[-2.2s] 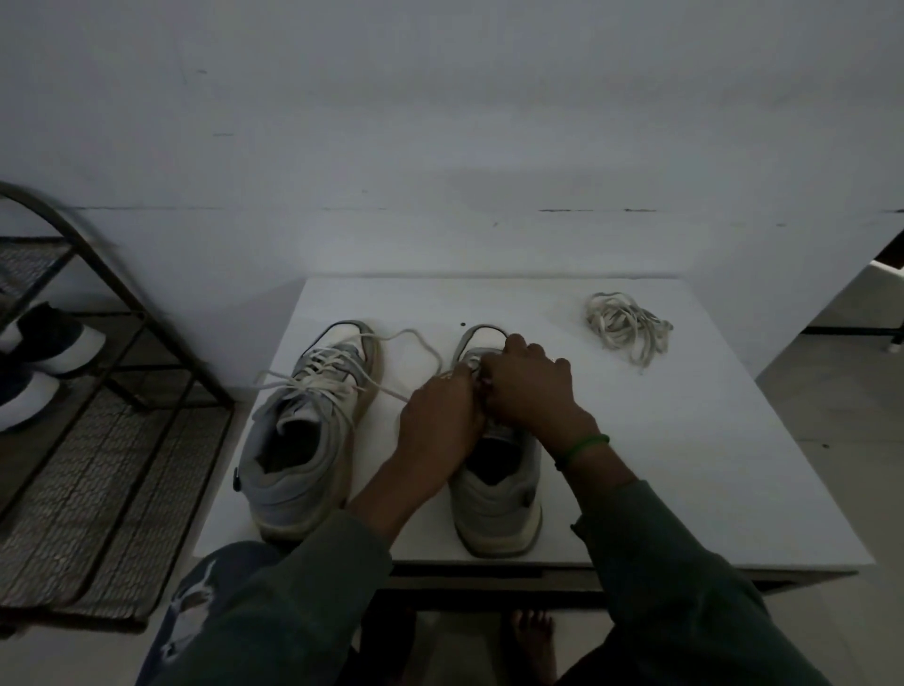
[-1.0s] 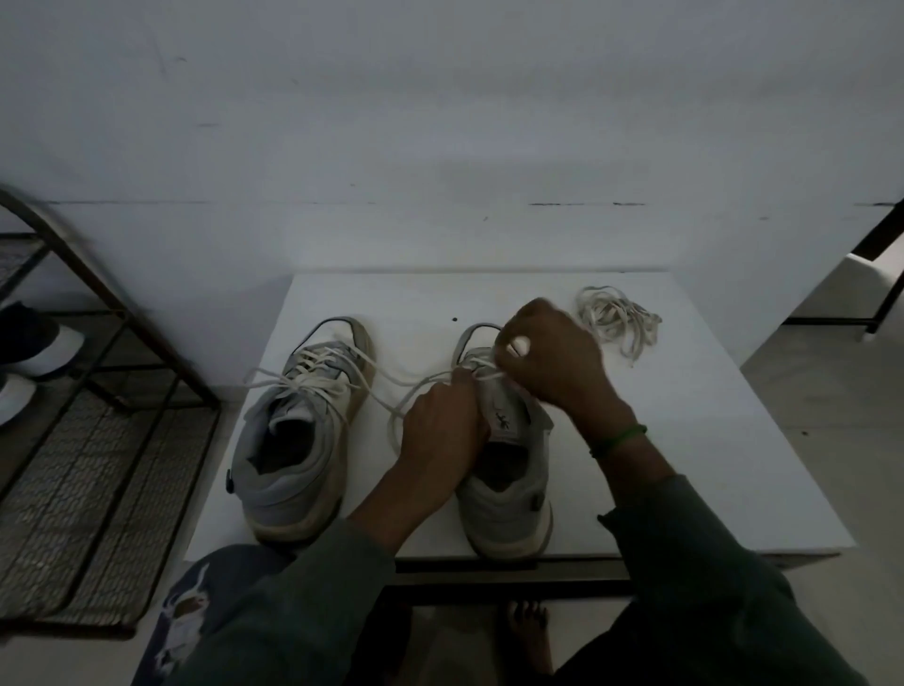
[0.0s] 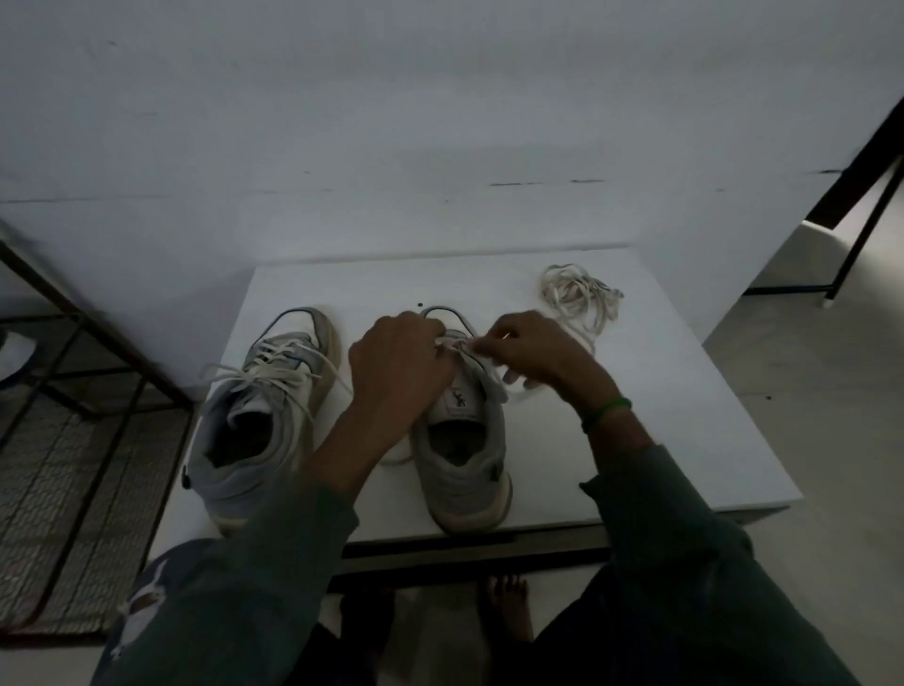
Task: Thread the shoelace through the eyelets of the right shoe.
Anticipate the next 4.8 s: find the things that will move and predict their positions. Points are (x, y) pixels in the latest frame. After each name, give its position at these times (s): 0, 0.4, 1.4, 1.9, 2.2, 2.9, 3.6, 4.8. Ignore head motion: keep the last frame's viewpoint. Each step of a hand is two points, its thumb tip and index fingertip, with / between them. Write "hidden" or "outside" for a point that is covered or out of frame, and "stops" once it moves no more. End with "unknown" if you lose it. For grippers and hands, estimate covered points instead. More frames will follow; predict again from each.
off-white flat shoelace: (459, 347) (470, 346) (415, 347) (418, 353) (410, 348) (426, 340) (391, 351) (395, 345)
left hand: (448, 340)/(439, 343) (449, 333)/(444, 325) (373, 281)/(391, 280) (464, 341)/(462, 336) (405, 288)/(412, 296) (431, 311)/(435, 319) (441, 341)/(386, 307) (435, 371)/(442, 347)
right hand: (469, 336)/(487, 354) (464, 379)/(481, 371) (478, 362)/(489, 363) (472, 357)/(489, 361) (480, 357)/(491, 360) (480, 355)/(492, 359) (463, 339)/(463, 328) (439, 332)/(440, 341)

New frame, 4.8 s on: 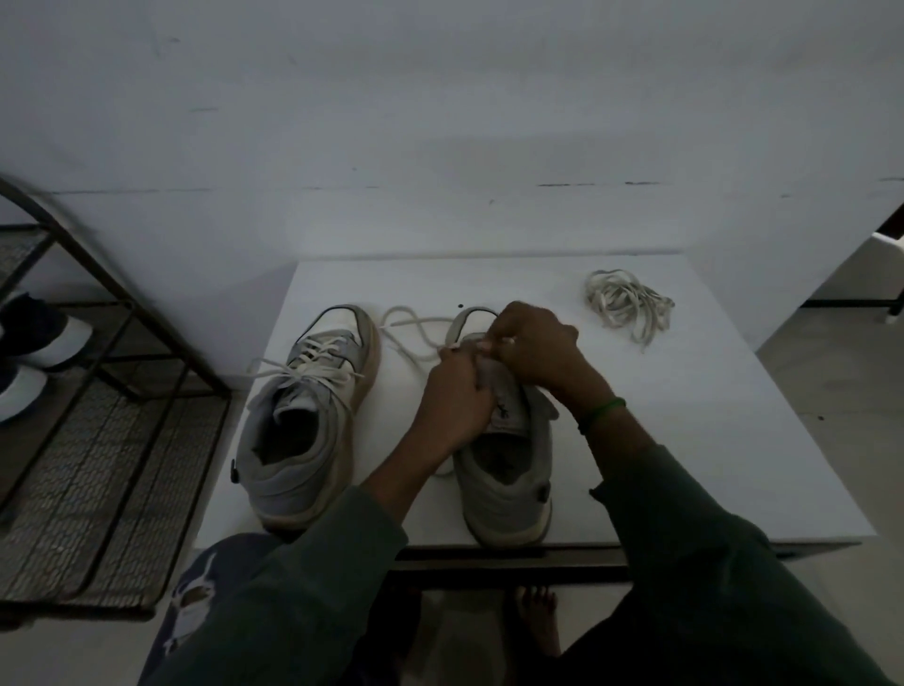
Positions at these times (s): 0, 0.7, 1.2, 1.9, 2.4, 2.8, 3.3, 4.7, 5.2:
off-white flat shoelace: (441, 348) (464, 336) (431, 350) (489, 358) (474, 356) (473, 350) (483, 347) (523, 365) (593, 354)
left hand: (482, 377)/(489, 352) (478, 374)/(483, 356) (482, 380)/(483, 354) (486, 390)/(484, 383) (476, 378)/(482, 385) (457, 373)/(472, 386) (543, 378)/(496, 339) (535, 401)/(485, 354) (526, 406)/(478, 349)
right hand: (487, 336)/(486, 345) (503, 315)/(488, 320) (481, 357)/(484, 359) (556, 269)/(567, 271) (503, 364)/(512, 374) (508, 359)/(510, 365) (533, 354)/(528, 355) (513, 365)/(523, 361) (658, 222)/(659, 235)

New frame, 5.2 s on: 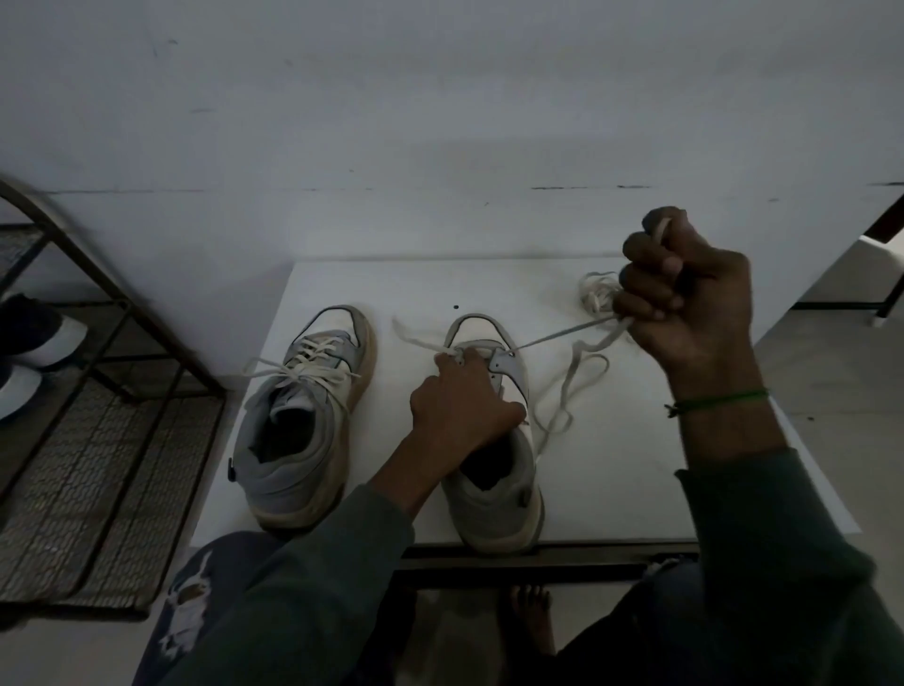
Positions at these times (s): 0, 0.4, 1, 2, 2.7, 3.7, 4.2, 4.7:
off-white flat shoelace: (582, 354) (560, 405) (593, 383) (572, 407) (612, 415) (697, 438) stops
off-white flat shoelace: (599, 293) (599, 293) (599, 293) (599, 293) (599, 293) (751, 167) outside (464, 291)
left hand: (519, 406)/(472, 350) (521, 401)/(477, 350) (518, 397)/(474, 353) (536, 374)/(488, 357) (514, 381)/(474, 351) (722, 151)/(671, 117) (491, 41)/(479, 70) (489, 99)/(448, 120)
right hand: (647, 226)/(648, 240) (508, 360)/(518, 364) (604, 277)/(603, 295) (524, 367)/(527, 374) (569, 409)/(565, 398) outside outside (615, 84)/(592, 100)

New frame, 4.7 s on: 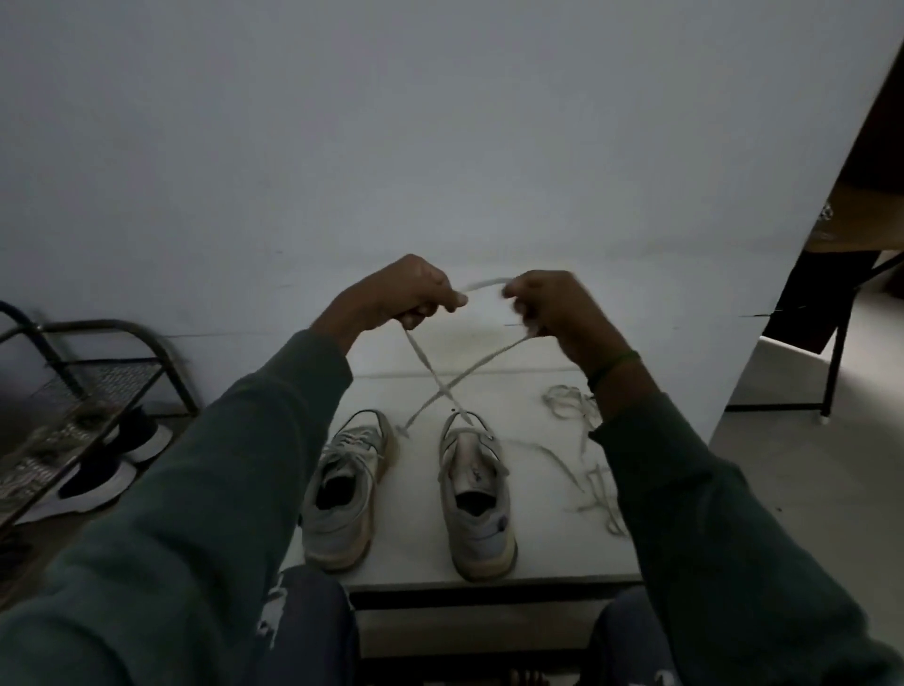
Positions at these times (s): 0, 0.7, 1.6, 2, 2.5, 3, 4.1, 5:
off-white flat shoelace: (446, 379) (481, 409) (525, 392) (539, 458) (527, 453) (529, 472) stops
left hand: (461, 302)/(443, 311) (494, 351)/(481, 371) (390, 339)/(397, 351) (489, 396)/(499, 382) (488, 402)/(490, 398) (470, 439)/(472, 438) (473, 437)/(478, 432) (475, 435)/(475, 439)
right hand: (517, 294)/(507, 301) (487, 371)/(480, 372) (582, 404)/(578, 410) (507, 382)/(503, 362) (493, 411)/(492, 420) (494, 436)/(498, 442) (494, 433)/(503, 438) (487, 456)/(495, 450)

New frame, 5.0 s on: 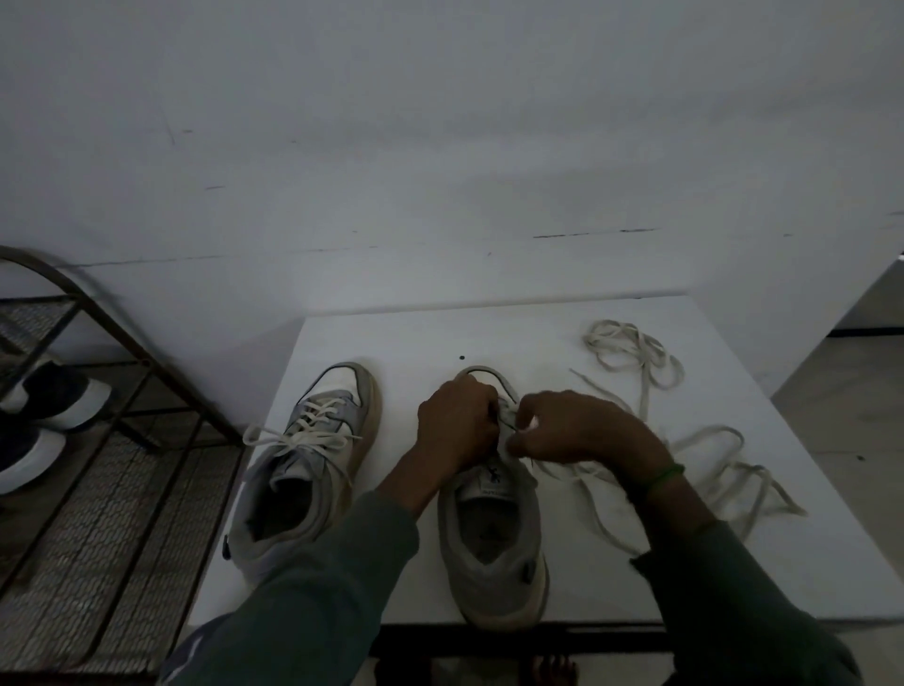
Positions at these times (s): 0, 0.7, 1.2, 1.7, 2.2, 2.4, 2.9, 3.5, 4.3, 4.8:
grey and white sneaker: (490, 502) (485, 505) (486, 507) (484, 503) (482, 502) (481, 502) (483, 502) (483, 502) (475, 492) (475, 495)
off-white flat shoelace: (576, 470) (464, 401) (568, 435) (509, 415) (503, 414) (476, 381) (493, 413) (534, 349) (581, 426) (590, 411)
left hand: (489, 405)/(490, 408) (84, 186)/(72, 163) (483, 408)/(481, 405) (342, 304)/(358, 304) (469, 241)/(452, 228) (473, 260)/(507, 197) (485, 360)/(513, 258) (485, 283)/(502, 306) (516, 418)/(496, 383) (446, 417)/(429, 424)
right hand: (507, 446)/(518, 430) (505, 460)/(512, 467) (501, 447)/(509, 455) (499, 455)/(508, 452) (501, 455)/(508, 456) (481, 449)/(521, 450) (495, 346)/(484, 347) (627, 287)/(625, 301) (606, 324)/(609, 296) (466, 380)/(462, 381)

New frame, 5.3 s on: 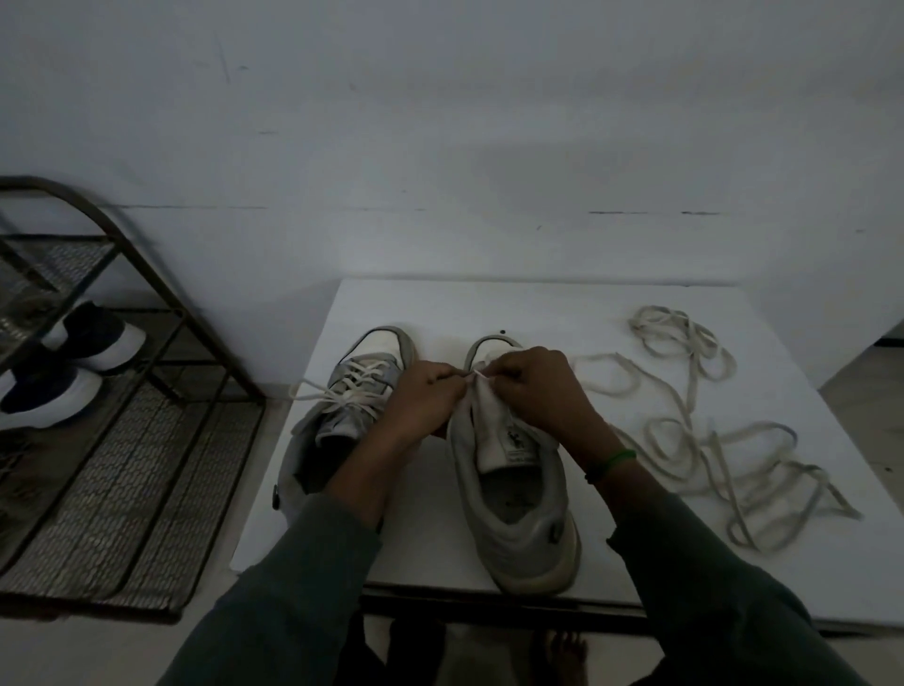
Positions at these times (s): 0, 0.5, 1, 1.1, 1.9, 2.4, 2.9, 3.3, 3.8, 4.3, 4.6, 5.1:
off-white flat shoelace: (621, 396) (619, 396) (622, 397) (620, 397) (473, 379) (472, 374) (490, 381) (476, 376) (541, 400) (758, 286) (770, 62) hidden
left hand: (457, 385)/(476, 391) (456, 387)/(479, 384) (475, 381)/(489, 387) (476, 377)/(488, 391) (289, 252)/(295, 253) (389, 297)/(379, 298) (483, 374)/(459, 396) (429, 324)/(431, 351) (429, 384)/(420, 319) outside unknown
right hand: (494, 375)/(484, 371) (493, 384)/(498, 398) (499, 379)/(496, 386) (495, 382)/(493, 390) (485, 387)/(520, 348) (491, 390)/(527, 353) (491, 384)/(527, 367) (498, 385)/(533, 368) (647, 395)/(648, 389) outside unknown

